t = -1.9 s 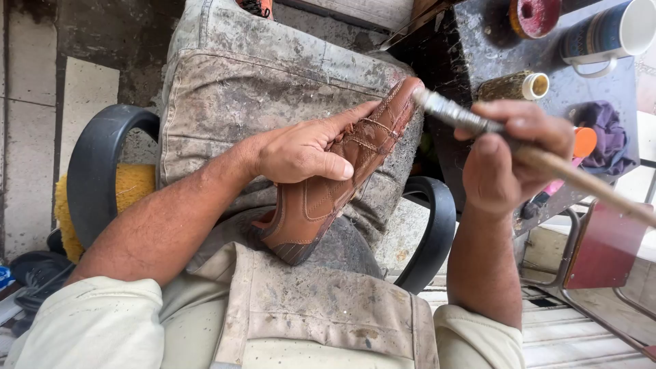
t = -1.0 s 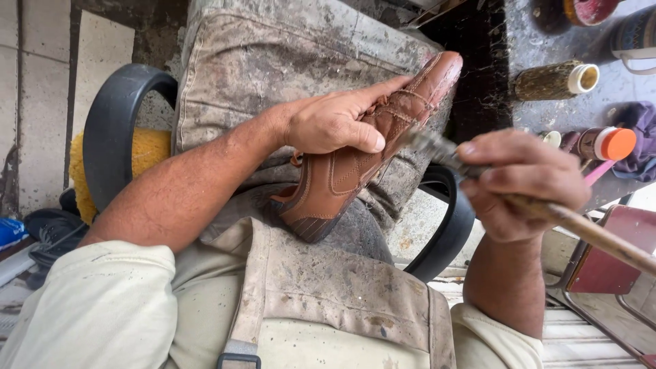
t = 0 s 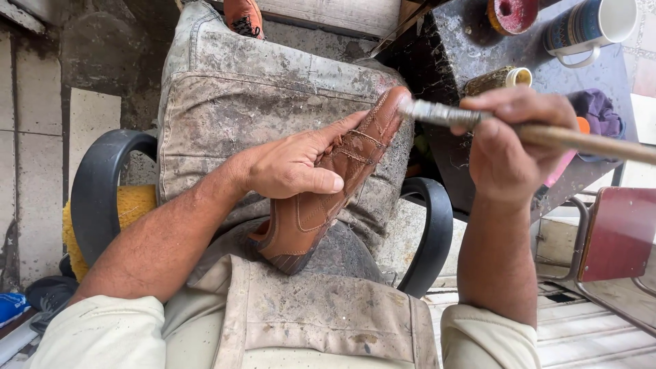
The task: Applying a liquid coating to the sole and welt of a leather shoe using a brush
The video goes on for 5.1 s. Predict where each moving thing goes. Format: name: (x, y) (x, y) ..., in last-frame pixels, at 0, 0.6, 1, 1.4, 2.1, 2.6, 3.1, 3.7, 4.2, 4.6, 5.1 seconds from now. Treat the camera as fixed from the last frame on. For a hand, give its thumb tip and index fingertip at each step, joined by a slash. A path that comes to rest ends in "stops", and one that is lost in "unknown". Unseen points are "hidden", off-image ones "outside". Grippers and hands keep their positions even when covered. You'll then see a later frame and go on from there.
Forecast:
long wooden-handled brush: (533, 133) (493, 190) (514, 143) (495, 169) (490, 147) (423, 230) outside (592, 70) outside (620, 130) (506, 182)
brown leather shoe: (333, 179) (329, 175) (329, 169) (327, 166) (330, 171) (321, 161) (308, 160) (309, 128) (313, 123) (314, 120) (339, 122)
left hand: (332, 184)/(367, 112) (331, 177)/(366, 117) (306, 179)/(360, 123) (305, 178)/(355, 123) (331, 169)/(363, 114) (314, 153)/(348, 121) (281, 169)/(317, 128) (276, 150)/(302, 111) (284, 149)/(307, 109) (292, 142)/(308, 109) (313, 134)/(335, 93)
right hand: (487, 120)/(508, 113) (417, 187)/(429, 184) (462, 124)/(481, 120) (426, 175)/(430, 172) (442, 143)/(458, 140) (363, 231)/(364, 238) (635, 102)/(645, 84) (528, 73)/(534, 71) (619, 88)/(637, 83) (638, 100)/(605, 104) (484, 184)/(510, 162)

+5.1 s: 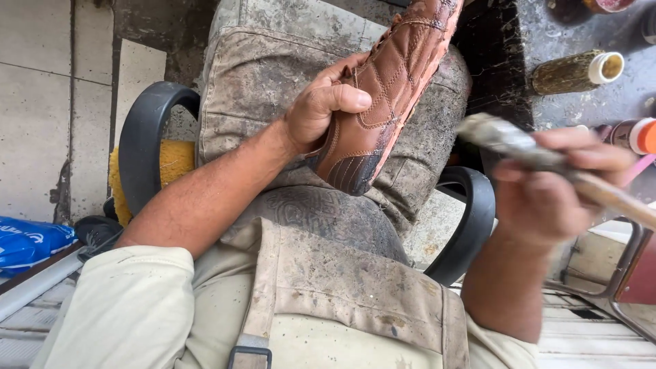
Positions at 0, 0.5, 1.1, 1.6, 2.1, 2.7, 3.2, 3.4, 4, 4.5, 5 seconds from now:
long wooden-handled brush: (574, 178) (547, 169) (519, 171) (487, 200) (555, 187) (612, 147) (519, 222) (521, 222) (476, 245) (482, 217) (495, 222)
brown leather shoe: (392, 92) (408, 103) (396, 99) (384, 104) (389, 128) (375, 137) (382, 128) (380, 128) (378, 111) (374, 95) (383, 85)
left hand: (362, 101)/(391, 60) (367, 119)/(401, 79) (368, 110)/(394, 67) (367, 103)/(388, 65) (368, 125)/(397, 95) (357, 142)/(390, 106) (361, 134)/(389, 98) (361, 133)/(391, 98) (365, 111)/(387, 80) (364, 88)/(371, 80) (348, 86)/(369, 70)
right hand: (546, 178)/(583, 156) (510, 139)/(528, 140) (490, 151)/(509, 149) (450, 189)/(474, 184) (497, 159)/(519, 155) (553, 124)/(574, 125) (463, 190)/(479, 193) (452, 195)/(470, 196) (417, 220)/(434, 220) (434, 194)/(444, 202) (424, 183)/(445, 189)

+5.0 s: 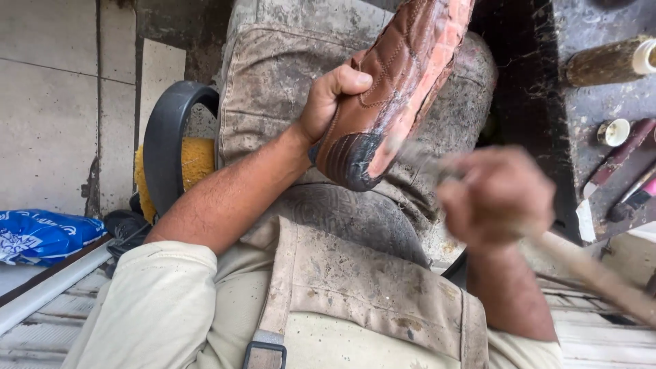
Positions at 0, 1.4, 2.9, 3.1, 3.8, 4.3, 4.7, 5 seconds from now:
long wooden-handled brush: (523, 228) outside outside outside (566, 193) (572, 187) (505, 232) (488, 236)
brown leather shoe: (402, 82) (384, 97) (381, 55) (378, 85) (376, 140) (355, 104) (384, 120) (384, 123)
left hand: (366, 83)/(388, 67) (334, 110)/(386, 68) (397, 113)/(400, 95) (383, 136)/(385, 113) (386, 101)/(429, 103) (362, 150)/(376, 125) (352, 109)/(391, 96) (358, 112)/(394, 99)
right hand: (444, 185)/(468, 191) outside outside outside (490, 146)/(508, 153) (500, 162)/(526, 160) (438, 196)/(455, 197) (414, 229)/(421, 229)

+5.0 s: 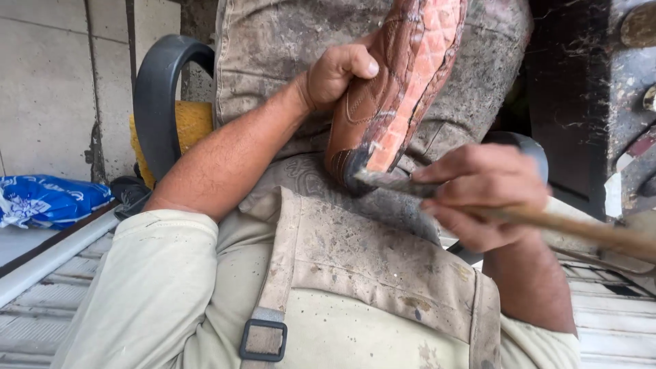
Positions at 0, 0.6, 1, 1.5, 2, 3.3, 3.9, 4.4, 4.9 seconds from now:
long wooden-handled brush: (512, 213) outside (645, 232) outside (618, 123) (513, 164) outside (594, 70) (510, 61)
brown leather shoe: (398, 82) (405, 85) (406, 99) (414, 104) (419, 96) (391, 86) (364, 7) outside outside
left hand: (368, 69)/(410, 53) (371, 84)/(429, 61) (379, 100)/(454, 66) (399, 109)/(466, 69) (389, 97)/(449, 64) (369, 65)/(391, 78) outside outside unknown
right hand: (427, 203)/(435, 204) (561, 126)/(557, 148) (547, 161)/(535, 169) outside (539, 109)/(559, 121) (454, 167)/(467, 170) (573, 85)/(594, 92) (541, 44)/(565, 42) (494, 71)/(499, 59)

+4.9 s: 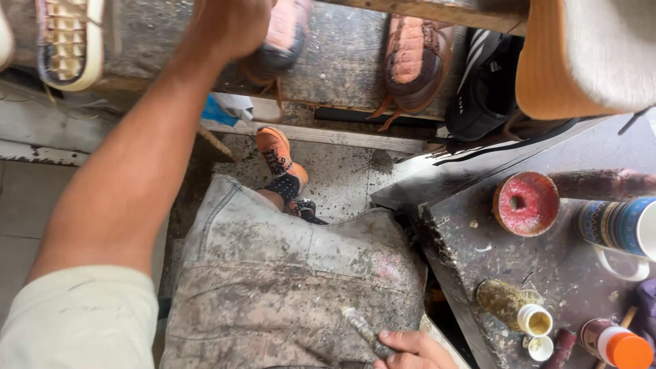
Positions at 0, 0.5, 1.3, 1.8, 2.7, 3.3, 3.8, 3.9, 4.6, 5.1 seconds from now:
long wooden-handled brush: (390, 354) (391, 339) outside outside (631, 336) outside outside outside outside outside
brown leather shoe: (279, 76) (277, 39) hidden hidden hidden hidden hidden hidden hidden hidden
brown leather shoe: (416, 59) (416, 59) (289, 237) (257, 341) (262, 357) (251, 358) outside outside outside outside
right hand: (378, 364)/(381, 351) (398, 354)/(389, 332) outside outside (552, 314)/(560, 318) outside outside outside outside outside

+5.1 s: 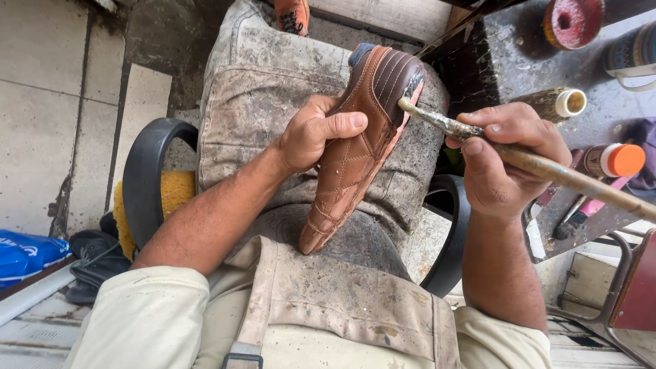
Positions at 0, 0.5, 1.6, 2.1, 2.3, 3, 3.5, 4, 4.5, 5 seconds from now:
long wooden-handled brush: (528, 160) (490, 201) (568, 140) (570, 148) (560, 169) (488, 204) (473, 225) (476, 229) (525, 157) (526, 158)
left hand: (363, 120)/(377, 121) (355, 112)/(359, 129) (369, 125)/(386, 119) (371, 123)/(390, 116) (368, 124)/(387, 120) (360, 112)/(371, 123) (357, 112)/(367, 126) (357, 112)/(367, 125) (351, 112)/(373, 116) (350, 115)/(372, 118)
right hand: (472, 137)/(492, 133) (429, 170)/(444, 170) (496, 117)/(519, 112) (498, 144)/(511, 137) (480, 156)/(496, 147) (428, 195)/(429, 194) (415, 196)/(417, 204) (405, 196)/(407, 204) (457, 151)/(463, 152) (452, 149)/(464, 147)

